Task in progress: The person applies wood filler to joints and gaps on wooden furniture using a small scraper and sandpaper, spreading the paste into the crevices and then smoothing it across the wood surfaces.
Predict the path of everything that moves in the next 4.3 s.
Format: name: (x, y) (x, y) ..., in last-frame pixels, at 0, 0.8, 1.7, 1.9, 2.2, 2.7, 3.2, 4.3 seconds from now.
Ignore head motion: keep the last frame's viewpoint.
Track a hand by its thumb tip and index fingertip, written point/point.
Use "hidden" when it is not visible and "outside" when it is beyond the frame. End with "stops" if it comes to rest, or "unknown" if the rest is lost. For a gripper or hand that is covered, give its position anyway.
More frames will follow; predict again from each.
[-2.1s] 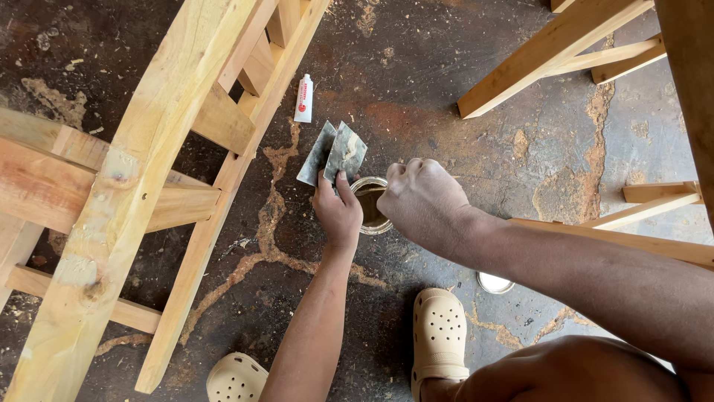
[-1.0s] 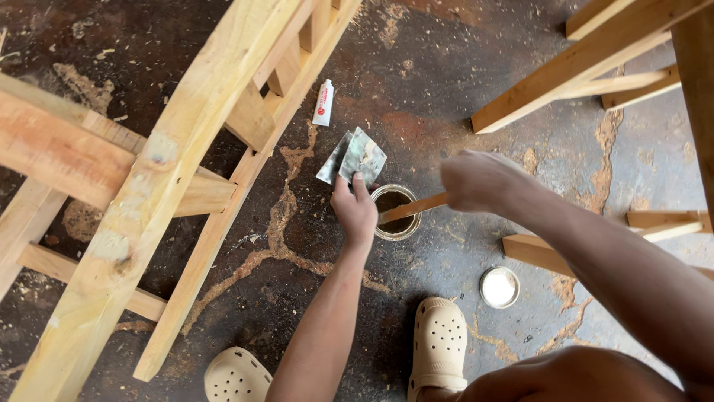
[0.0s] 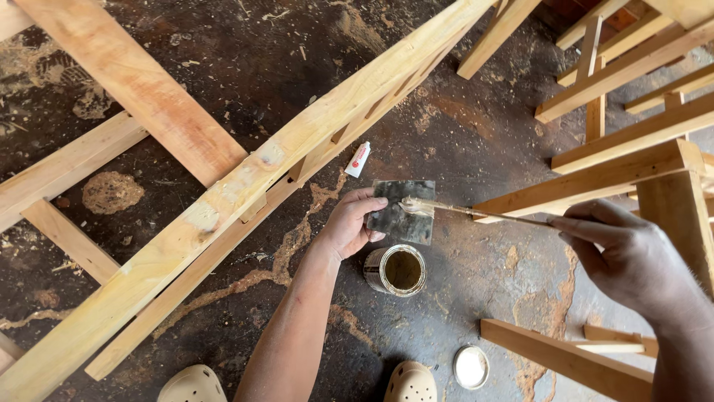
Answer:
square metal scraper plate (filler palette): (403, 211) (382, 201) (335, 240) (339, 245) (329, 289) (272, 399) (274, 379) (319, 348)
square metal scraper (spreader): hidden hidden (308, 219) (328, 216) (321, 257) (254, 357) (250, 350) (276, 315)
long wooden stirring stick: (485, 213) (510, 231) (485, 189) (482, 173) stops
open tin can of wood filler: (396, 270) (396, 270) (408, 226) (417, 219) stops
small white and red hardener tube: (358, 160) (358, 160) (358, 160) (358, 160) (345, 166) (325, 245) hidden hidden
left hand: (384, 201)/(385, 201) (365, 198)/(367, 197) (317, 236)/(320, 239) (318, 241)/(325, 239) (311, 283)/(302, 294) (256, 400)/outside (264, 385)/(264, 384) (306, 350)/(312, 358)
right hand: (563, 235)/(555, 229) (566, 237)/(560, 230) (413, 252)/(402, 203) (389, 216)/(404, 189) (337, 189)/(335, 161) (346, 252)/(324, 229) (299, 348)/(290, 329) (300, 292)/(298, 307)

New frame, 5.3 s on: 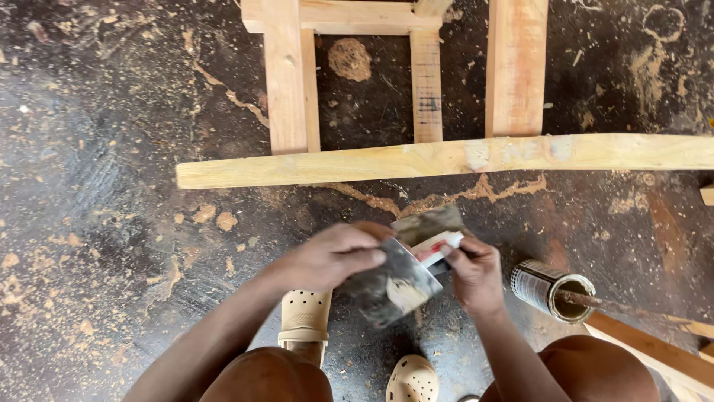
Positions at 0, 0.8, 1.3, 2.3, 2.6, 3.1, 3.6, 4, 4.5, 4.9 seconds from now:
square metal scraper plate (filler palette): (390, 283) (285, 169) stops
square metal scraper (spreader): (431, 229) (404, 245) (398, 248) (440, 286) (439, 289) (438, 292) (444, 286) (483, 304) (495, 309) (457, 284)
small white and red hardener tube: (436, 248) (400, 272) (384, 274) (369, 252) (368, 253) (373, 252) (409, 226) (446, 264) (488, 279) (488, 279)
left hand: (381, 259)/(378, 271) (324, 251)/(325, 252) (387, 301)/(376, 275) (379, 280)/(387, 284) (378, 281)/(385, 285) (374, 284)/(379, 286) (388, 268)/(385, 261) (416, 286)/(424, 277) (403, 263)/(408, 257) (223, 218)/(250, 222)
right hand: (439, 252)/(433, 246) (415, 276)/(408, 265) (384, 291)/(388, 268) (444, 264)/(451, 266) (441, 270)/(445, 269) (437, 274)/(438, 271) (450, 262)/(452, 264) (495, 287)/(497, 287) (514, 293)/(507, 290) (469, 259)/(462, 257)

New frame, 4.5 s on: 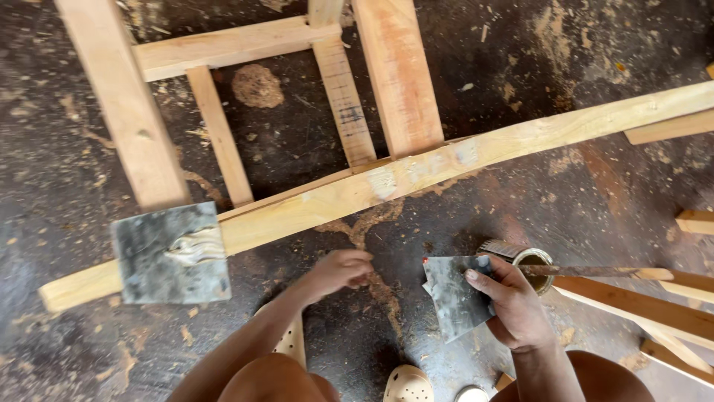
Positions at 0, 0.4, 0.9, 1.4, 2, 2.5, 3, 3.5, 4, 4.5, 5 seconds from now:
square metal scraper plate (filler palette): (171, 254) (171, 254) (205, 324) (317, 312) (341, 300) (344, 304) (345, 304) (347, 303) (352, 309) (350, 313) (349, 315)
square metal scraper (spreader): (459, 294) (414, 282) (432, 284) (413, 290) (375, 306) (357, 333) (369, 334) (368, 344) (372, 346) (373, 339) (382, 315)
left hand: (368, 268)/(373, 258) (137, 305)/(176, 294) (207, 343)/(214, 321) (292, 306)/(298, 305) (325, 280)/(336, 288) (326, 286)/(331, 301) (327, 282)/(334, 296) (328, 281)/(337, 293) (335, 289)/(341, 302) stops
right hand: (471, 273)/(465, 271) (418, 254)/(412, 253) (439, 273)/(431, 248) (421, 305)/(412, 286) (403, 337)/(384, 312) (407, 341)/(372, 307) (399, 350)/(379, 324) (399, 361)/(373, 329) (401, 349)/(375, 322) (403, 353)/(370, 337) (391, 353)/(379, 323)

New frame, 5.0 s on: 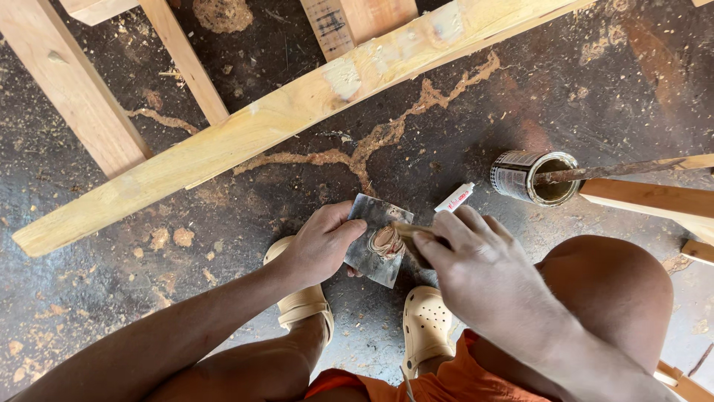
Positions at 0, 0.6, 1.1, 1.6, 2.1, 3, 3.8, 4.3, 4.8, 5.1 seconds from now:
square metal scraper plate (filler palette): (377, 239) (376, 234) (373, 238) (376, 240) (375, 239) (368, 232) (373, 236) (374, 222) (380, 241) (383, 239)
square metal scraper (spreader): (415, 240) (401, 271) (404, 276) (399, 273) (412, 256) (405, 258) (433, 246) (446, 253) (445, 257) (444, 259)
left hand: (363, 222)/(374, 236) (360, 219)/(370, 234) (358, 222)/(369, 236) (361, 225)/(369, 239) (358, 226)/(367, 238) (353, 216)/(362, 228) (361, 215)/(360, 232) (344, 202)/(354, 205) (365, 219)/(372, 235) (366, 218)/(370, 228)
right hand: (427, 278)/(412, 248) (442, 285)/(402, 261) (442, 288)/(407, 263) (433, 290)/(398, 266) (455, 279)/(396, 247) (447, 278)/(413, 253) (450, 268)/(423, 251) (484, 284)/(441, 244) (471, 272)/(438, 249) (477, 282)/(437, 257)

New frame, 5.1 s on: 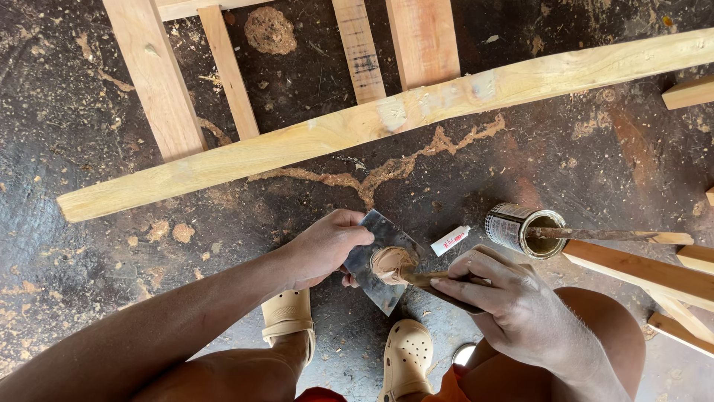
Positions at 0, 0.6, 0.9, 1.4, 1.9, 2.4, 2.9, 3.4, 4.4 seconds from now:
square metal scraper plate (filler palette): (384, 261) (377, 272) (375, 274) (257, 89) (254, 54) (262, 75) (267, 74) (332, 114) (384, 162)
square metal scraper (spreader): (441, 287) (520, 218) (523, 172) (435, 167) (451, 160) (448, 135) (419, 159) (453, 158) (516, 255)
left hand: (370, 239)/(373, 249) (366, 251)/(365, 258) (366, 250)/(365, 261) (214, 99)/(236, 95) (203, 76)/(241, 35) (214, 87)/(238, 30) (218, 88)/(245, 36) (283, 117)/(321, 96) (352, 135)/(368, 136)
right hand: (469, 313)/(435, 283) (524, 234)/(506, 214) (533, 185)/(526, 164) (439, 180)/(453, 159) (444, 177)/(471, 156) (428, 152)/(464, 129) (405, 166)/(434, 145) (439, 162)/(472, 138) (556, 284)/(529, 262)

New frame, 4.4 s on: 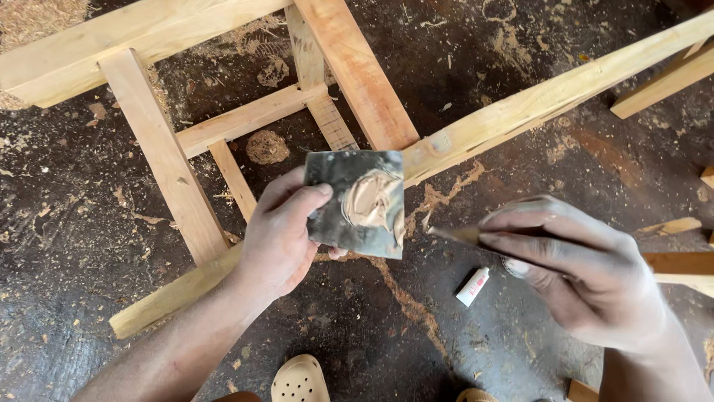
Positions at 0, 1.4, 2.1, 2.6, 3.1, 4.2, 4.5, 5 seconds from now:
square metal scraper plate (filler palette): (355, 203) (360, 216) (320, 172) (295, 163) (304, 172) (360, 196) (388, 247) (379, 245)
square metal scraper (spreader): (480, 242) (407, 254) (415, 225) (412, 197) (394, 197) (433, 260) (422, 305) (442, 299)
left hand: (325, 190)/(336, 188) (334, 199)/(356, 195) (291, 172)/(308, 159) (262, 164)/(280, 150) (270, 177)/(285, 160) (328, 186)/(342, 180) (368, 219)/(378, 216) (367, 220)/(378, 234)
right hand: (520, 255)/(491, 244) (424, 251)/(421, 239) (425, 233)/(422, 216) (409, 213)/(424, 189) (365, 205)/(409, 172) (456, 272)/(449, 271) (440, 281)/(435, 274) (445, 284)/(454, 284)

